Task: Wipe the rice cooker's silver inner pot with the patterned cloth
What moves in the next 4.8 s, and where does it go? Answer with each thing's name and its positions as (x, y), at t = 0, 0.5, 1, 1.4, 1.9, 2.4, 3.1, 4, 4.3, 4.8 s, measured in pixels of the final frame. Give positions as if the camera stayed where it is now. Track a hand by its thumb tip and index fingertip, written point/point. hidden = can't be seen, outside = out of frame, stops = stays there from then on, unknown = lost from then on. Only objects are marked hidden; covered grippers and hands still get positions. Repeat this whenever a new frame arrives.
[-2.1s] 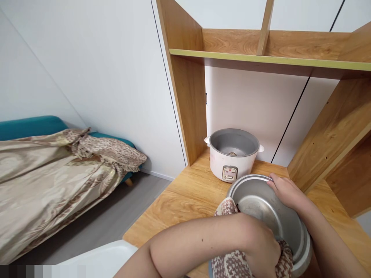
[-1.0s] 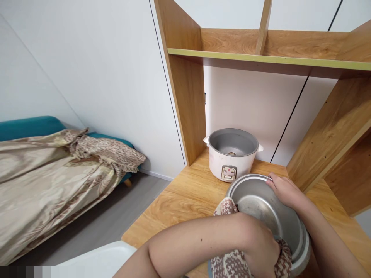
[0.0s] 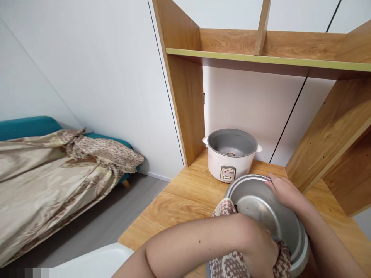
left hand: outside/(267, 258) outside/(266, 258) outside/(265, 260) outside/(266, 258) outside/(266, 258) outside/(263, 265) outside/(265, 261) outside/(261, 266) stops

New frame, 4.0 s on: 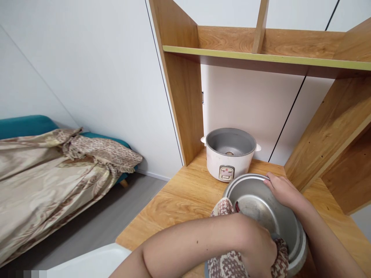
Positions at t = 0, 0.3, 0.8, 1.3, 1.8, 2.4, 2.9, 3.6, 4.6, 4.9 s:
left hand: outside/(259, 265) outside/(258, 264) outside/(259, 262) (268, 277)/(265, 264) outside/(263, 260) outside/(263, 260) outside/(263, 262) outside/(262, 266) outside/(262, 265) outside/(259, 266)

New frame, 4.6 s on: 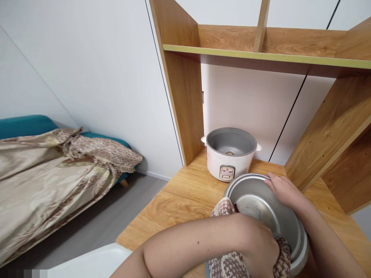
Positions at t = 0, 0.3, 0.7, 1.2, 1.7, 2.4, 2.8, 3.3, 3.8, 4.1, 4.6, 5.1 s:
silver inner pot: (267, 219) (267, 218) (260, 213) stops
left hand: outside/(263, 265) outside/(260, 265) outside/(256, 253) outside/(260, 251) (267, 276)/(261, 253) outside/(258, 257) outside/(259, 252) outside/(258, 259) outside/(259, 257) outside/(260, 252) (267, 277)/(260, 253) (265, 274)/(260, 252)
right hand: (263, 184)/(266, 181) (263, 184)/(267, 182) (268, 191)/(274, 188) (264, 189)/(270, 185) stops

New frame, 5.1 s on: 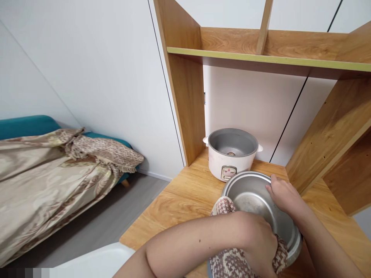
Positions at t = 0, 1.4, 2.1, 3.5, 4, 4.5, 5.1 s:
silver inner pot: (263, 213) (263, 214) (265, 211) (268, 220) (265, 221) (263, 216) (263, 214)
left hand: (267, 274)/(261, 253) outside/(261, 256) (285, 270)/(253, 240) (260, 214)/(251, 209) (259, 211)/(253, 208) (259, 218)/(248, 212) (248, 224)/(249, 213)
right hand: (266, 189)/(271, 185) (265, 189)/(271, 185) (269, 181)/(271, 172) (242, 269)/(244, 259) unknown

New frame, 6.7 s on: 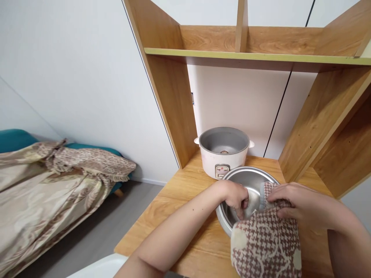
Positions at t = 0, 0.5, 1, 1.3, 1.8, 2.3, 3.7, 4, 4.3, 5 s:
silver inner pot: (253, 204) (254, 204) (259, 200) (268, 207) (275, 211) (276, 212) (267, 210) stops
brown patterned cloth: (267, 239) (260, 241) (267, 234) (280, 228) (321, 196) hidden (276, 234) (276, 234) (281, 239) (278, 237)
left hand: (238, 221)/(243, 213) (240, 224)/(242, 212) (260, 215)/(252, 213) (258, 231)/(251, 209) (272, 187)/(254, 188) (279, 186)/(268, 193) (280, 191)/(287, 208) (283, 194)/(285, 214) (289, 213)/(275, 222) (286, 213)/(273, 219)
right hand: (274, 215)/(268, 205) outside/(262, 245) (271, 223)/(265, 230) (281, 206)/(284, 215) (333, 174)/(320, 175) unknown

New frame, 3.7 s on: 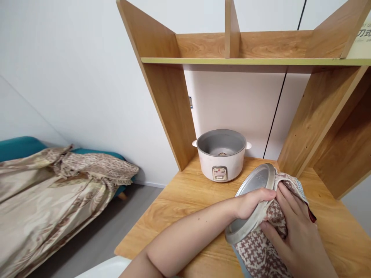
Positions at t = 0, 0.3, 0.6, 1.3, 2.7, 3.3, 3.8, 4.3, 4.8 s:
left hand: (274, 192)/(282, 209) (277, 195)/(280, 215) (282, 214)/(269, 223) (280, 214)/(268, 221) (273, 194)/(274, 210) (274, 198)/(269, 211) (275, 198)/(267, 210) unknown
right hand: (266, 218)/(274, 188) (268, 217)/(276, 187) (275, 212)/(279, 183) (268, 214)/(275, 183) (260, 217)/(270, 189) stops

